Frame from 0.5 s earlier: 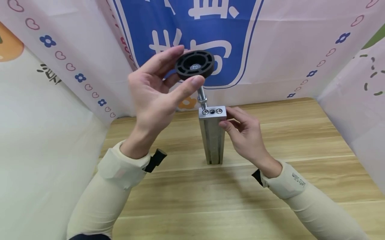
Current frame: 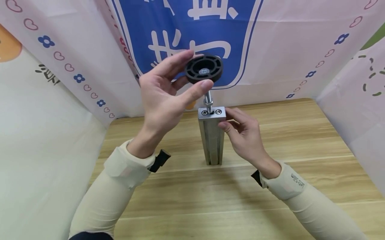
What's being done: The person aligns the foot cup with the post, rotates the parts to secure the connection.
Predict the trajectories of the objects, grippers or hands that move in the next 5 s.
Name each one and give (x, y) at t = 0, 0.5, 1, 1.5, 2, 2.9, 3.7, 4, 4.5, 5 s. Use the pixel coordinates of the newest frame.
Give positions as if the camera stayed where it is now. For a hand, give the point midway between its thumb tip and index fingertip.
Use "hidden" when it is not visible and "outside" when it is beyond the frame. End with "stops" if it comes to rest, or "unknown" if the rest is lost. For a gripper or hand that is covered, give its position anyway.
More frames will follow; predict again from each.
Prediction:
left hand: (193, 70) (196, 72) (200, 74) (198, 73) (197, 73) (198, 77) (202, 77) (202, 77) (202, 76) (200, 73)

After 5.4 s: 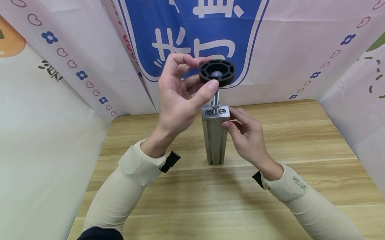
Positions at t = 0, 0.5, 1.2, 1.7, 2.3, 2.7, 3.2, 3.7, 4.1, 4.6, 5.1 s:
left hand: (200, 77) (204, 76) (210, 80) (209, 78) (204, 76) (202, 73) (208, 77) (209, 73) (205, 72) (202, 72) (201, 76)

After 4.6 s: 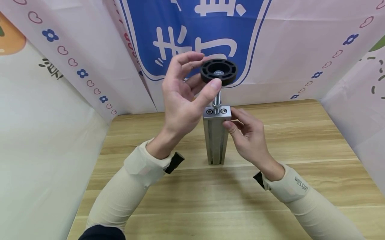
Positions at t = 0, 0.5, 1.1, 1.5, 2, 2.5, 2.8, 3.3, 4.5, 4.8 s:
left hand: (204, 70) (203, 75) (210, 77) (207, 75) (207, 75) (210, 77) (210, 76) (208, 74) (205, 75) (209, 75)

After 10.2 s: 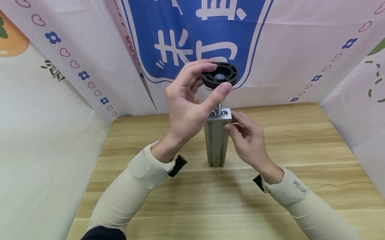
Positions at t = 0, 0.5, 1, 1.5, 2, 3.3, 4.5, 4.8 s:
left hand: (214, 78) (211, 77) (207, 78) (205, 78) (212, 81) (204, 77) stops

